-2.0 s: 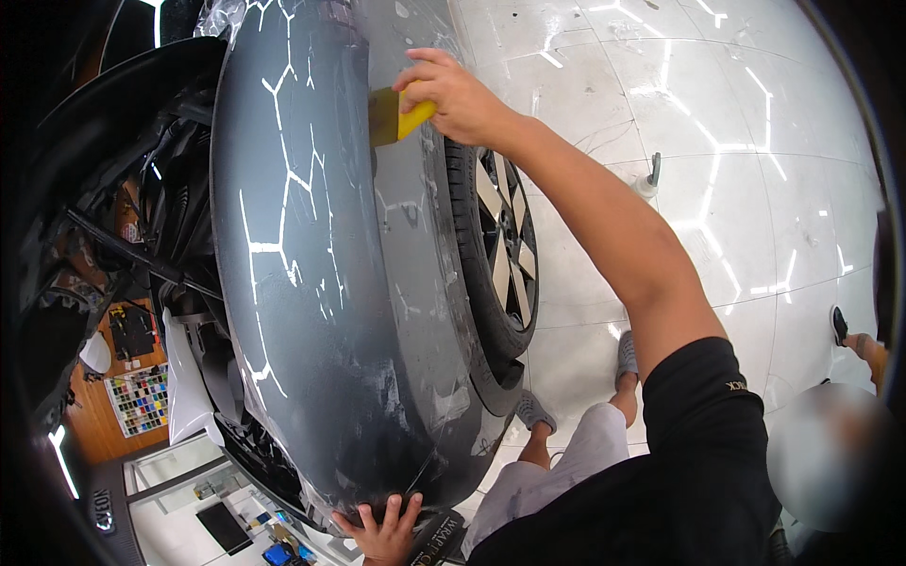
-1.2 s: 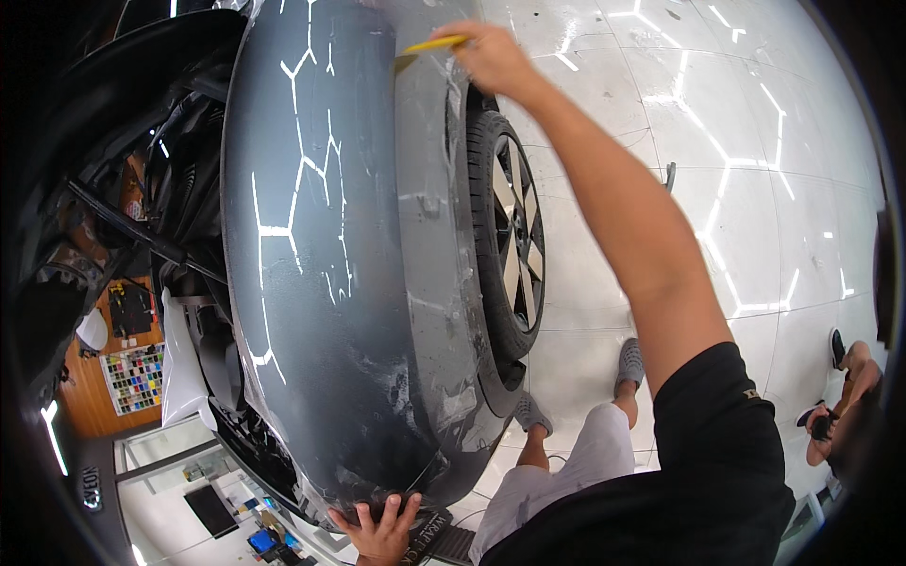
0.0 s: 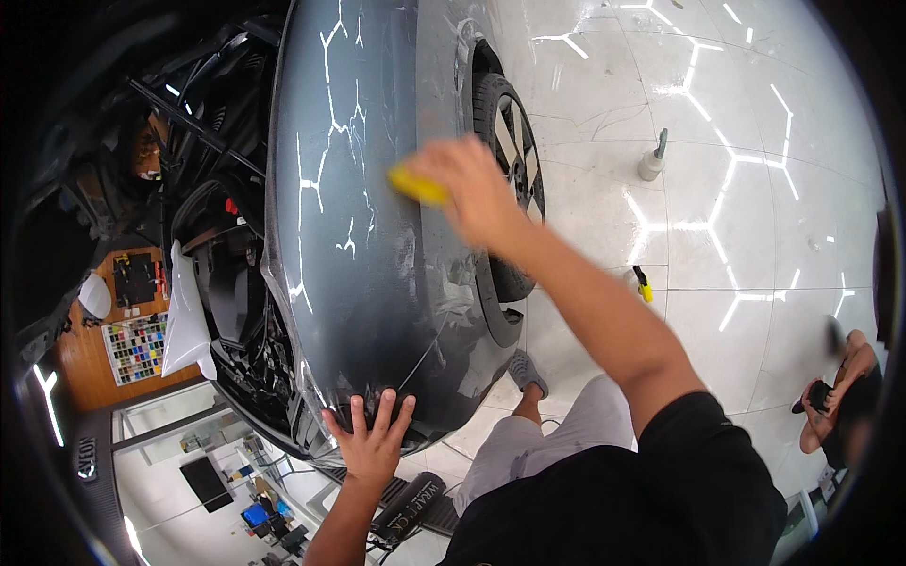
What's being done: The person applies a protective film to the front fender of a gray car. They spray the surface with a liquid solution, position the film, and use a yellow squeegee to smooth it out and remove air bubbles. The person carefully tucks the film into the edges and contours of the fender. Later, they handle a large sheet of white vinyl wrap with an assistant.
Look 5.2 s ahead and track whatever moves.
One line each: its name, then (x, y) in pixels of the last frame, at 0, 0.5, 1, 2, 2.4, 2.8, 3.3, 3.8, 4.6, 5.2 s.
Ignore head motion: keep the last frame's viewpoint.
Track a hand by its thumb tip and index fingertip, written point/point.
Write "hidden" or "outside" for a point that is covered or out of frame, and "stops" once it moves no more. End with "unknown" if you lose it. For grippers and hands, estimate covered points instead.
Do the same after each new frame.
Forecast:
yellow squeegee: (419, 185) (488, 495) outside stops
white spray bottle with gray trigger head: (653, 161) (653, 161) (649, 161) (500, 455) (477, 443) (478, 456) (476, 477) (482, 482) (493, 483) (497, 483)
clear protective film: (375, 212) (375, 212) (375, 212) (374, 235) (365, 213) (373, 226) (374, 215) (374, 213) (372, 214) (373, 222)
left hand: (388, 422)/(409, 399) (386, 434)/(383, 410) (370, 441)/(368, 421) (373, 411)/(378, 404) (377, 417)/(379, 418) (387, 423)/(406, 423) (388, 420)/(405, 422) (389, 421)/(405, 424) (386, 423)/(400, 424) (387, 429)/(403, 435)
right hand: (448, 185)/(413, 165) (629, 474)/(619, 449) (644, 138)/(668, 136) (485, 463)/(493, 444) (440, 439)/(445, 421) (439, 446)/(445, 433) (432, 459)/(446, 455) (444, 460)/(456, 451) (457, 450)/(469, 439) (447, 446)/(459, 438)

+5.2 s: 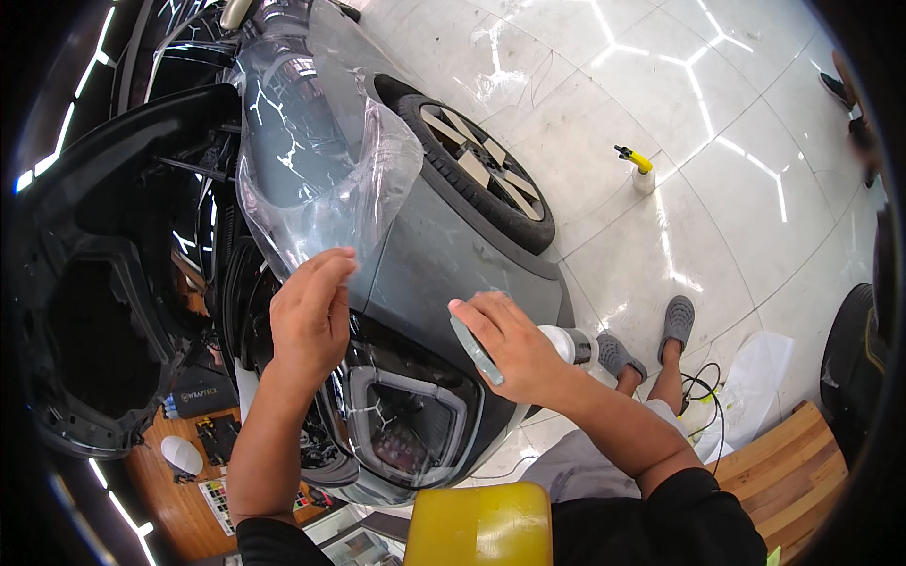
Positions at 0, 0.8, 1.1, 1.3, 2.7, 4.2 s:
white spray bottle with gray trigger head: (535, 348) (533, 346) (529, 342) (531, 369) (654, 249) (654, 249)
clear protective film: (326, 173) (321, 178) (321, 178) (323, 182) (327, 203) (331, 207)
left hand: (340, 278)/(348, 264) (339, 275)/(345, 261) (340, 280)/(346, 267) (349, 293)/(359, 280) (370, 359)/(375, 328) (372, 389)/(379, 355)
right hand: (478, 362)/(455, 306) (472, 354)/(447, 295) (475, 360)/(445, 303) (482, 397)/(443, 349) (411, 295)/(400, 282) (415, 322)/(407, 310)

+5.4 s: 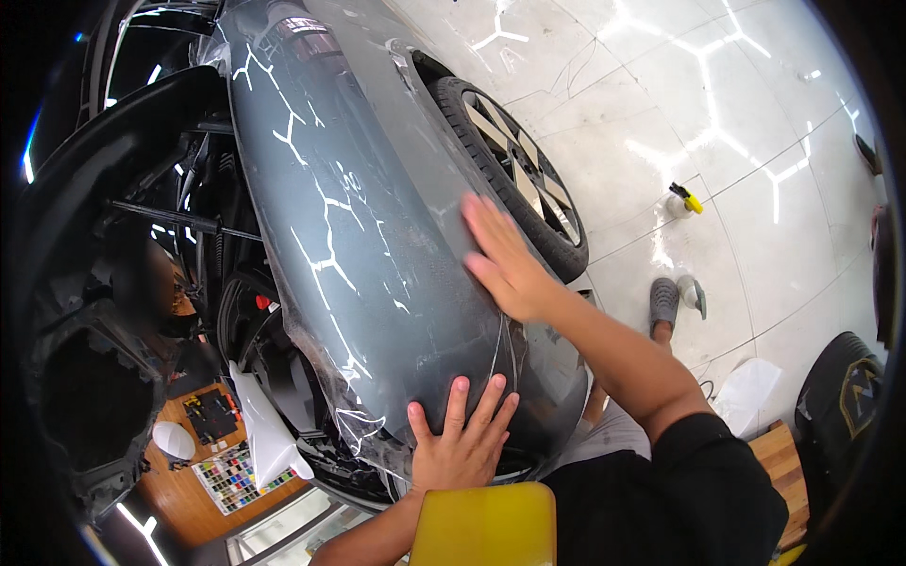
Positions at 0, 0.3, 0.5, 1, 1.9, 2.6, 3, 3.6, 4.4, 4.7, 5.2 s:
yellow squeegee: (486, 526) (486, 526) (486, 526) (497, 376) (423, 89) (432, 121) (556, 365) (440, 230) outside stops
clear protective film: (382, 255) (389, 252) (388, 256) (359, 224) (383, 234) (397, 249) (400, 251) (417, 273) (418, 319) (404, 316) (393, 332)
left hand: (500, 440)/(512, 403) (496, 441)/(508, 405) (494, 440)/(504, 402) (500, 457)/(505, 418) (501, 463)/(508, 426) (503, 459)/(508, 424) (512, 465)/(514, 433) (510, 466)/(519, 429) (487, 484)/(497, 452) (412, 461)/(420, 439) (426, 453)/(425, 444)
right hand: (474, 263)/(473, 208) (453, 242)/(450, 176) (519, 342)/(524, 285) (505, 339)/(475, 319) (426, 92)/(403, 75) (449, 130)/(414, 113) (556, 384)/(524, 375) (456, 221)/(415, 222) (509, 458)/(472, 441) (499, 447)/(476, 439) (478, 440)/(465, 440)

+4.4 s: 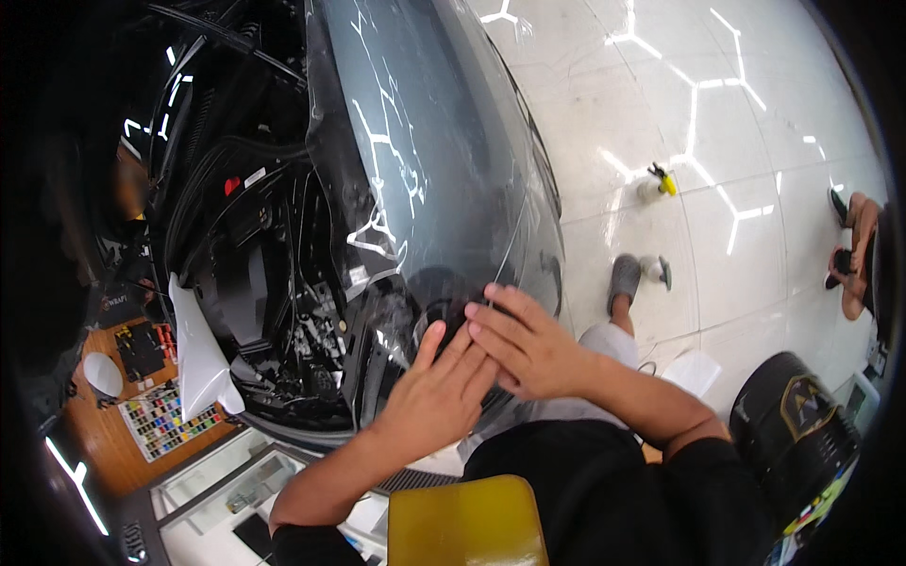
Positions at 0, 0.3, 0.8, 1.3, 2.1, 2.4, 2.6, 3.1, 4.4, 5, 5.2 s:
yellow squeegee: (466, 524) (466, 524) (466, 524) (466, 524) (466, 524) (466, 524) (466, 524) (466, 524) (466, 524) (512, 459) (480, 501)
clear protective film: (432, 191) (430, 171) (422, 180) (425, 176) (427, 196) (427, 186) (429, 182) (426, 179) (425, 168) (423, 160) (433, 165)
left hand: (476, 393)/(490, 355) (402, 350)/(419, 318) (423, 337)/(428, 319) (418, 344)/(426, 317) (416, 351)/(428, 328) (415, 349)/(429, 307) (417, 351)/(430, 306) (415, 358)/(439, 324) (468, 362)/(455, 312) (462, 358)/(459, 322) (464, 352)/(461, 319)
right hand: (505, 360)/(476, 326) (494, 347)/(477, 328) (477, 332)/(469, 324) (470, 340)/(464, 329) (486, 335)/(479, 328) (486, 335)/(477, 327) (483, 339)/(472, 321) (484, 341)/(474, 319) (570, 412)/(547, 384) (565, 443)/(538, 426) (542, 523)/(520, 513)

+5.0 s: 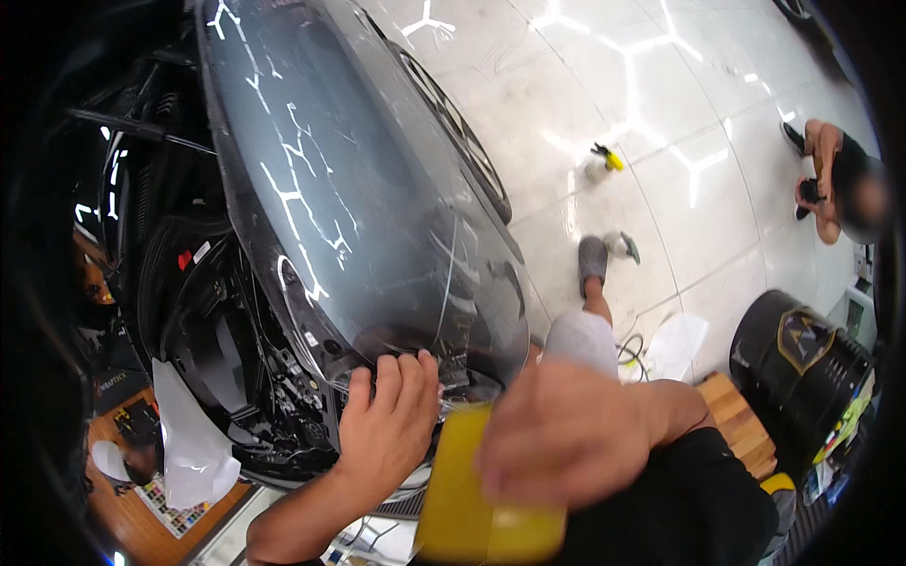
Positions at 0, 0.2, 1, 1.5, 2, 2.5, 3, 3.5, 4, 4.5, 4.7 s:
yellow squeegee: (484, 488) (464, 529) (445, 538) (445, 538) (445, 538) (445, 538) (445, 538) (446, 544) (362, 161) (448, 491) (448, 491)
clear protective film: (351, 205) (361, 209) (359, 231) (361, 228) (359, 231) (358, 222) (353, 221) (360, 217) (344, 221) (362, 192) (356, 169)
left hand: (430, 391)/(418, 357) (430, 385)/(419, 355) (426, 399)/(427, 368) (400, 393)/(403, 361) (405, 394)/(408, 359) (422, 399)/(418, 354) (415, 396)/(420, 352) (439, 389)/(421, 355) (425, 389)/(423, 352) (372, 391)/(379, 362) (354, 388)/(352, 360)
right hand: (528, 471)/(494, 461) (521, 545)/(493, 541) (456, 355)/(447, 348) (440, 370)/(430, 353) (444, 370)/(430, 351) (447, 377)/(429, 351) (452, 381)/(433, 354) outside (399, 185)/(375, 168) (613, 339)/(599, 302) (627, 253)/(638, 233)

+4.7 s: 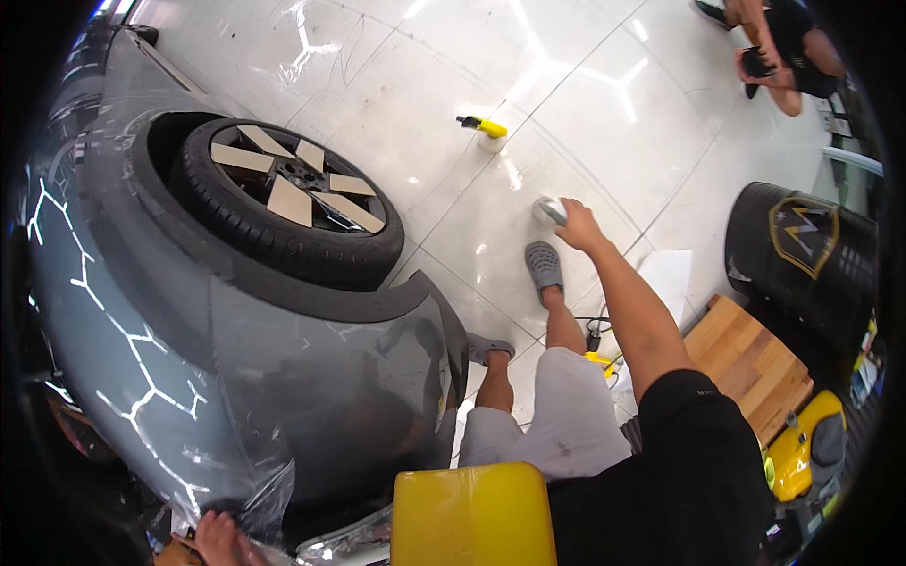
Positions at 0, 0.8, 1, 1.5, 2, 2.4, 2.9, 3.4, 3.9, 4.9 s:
white spray bottle with gray trigger head: (549, 212) (420, 544) (409, 547) outside outside outside outside (461, 507) (539, 252) (475, 474)
clear protective film: (149, 347) (137, 495) (147, 494) (149, 495) (158, 505) (182, 540) (152, 520) (153, 489) (177, 403) (156, 444)
left hand: (237, 541)/(222, 520) (154, 504)/(143, 479) (163, 507)/(150, 481) (128, 511)/(119, 484) (130, 527)/(119, 502) (172, 562)/(167, 545) (125, 539)/(114, 519) (236, 554)/(237, 556) (224, 539)/(214, 532) (240, 531)/(230, 528)
right hand: (552, 226)/(557, 196) (415, 544)/(365, 549) (393, 553)/(348, 542) (399, 558)/(356, 555) outside outside (402, 560)/(359, 552) (447, 481)/(426, 460) (541, 277)/(541, 265) (287, 489)/(269, 498)

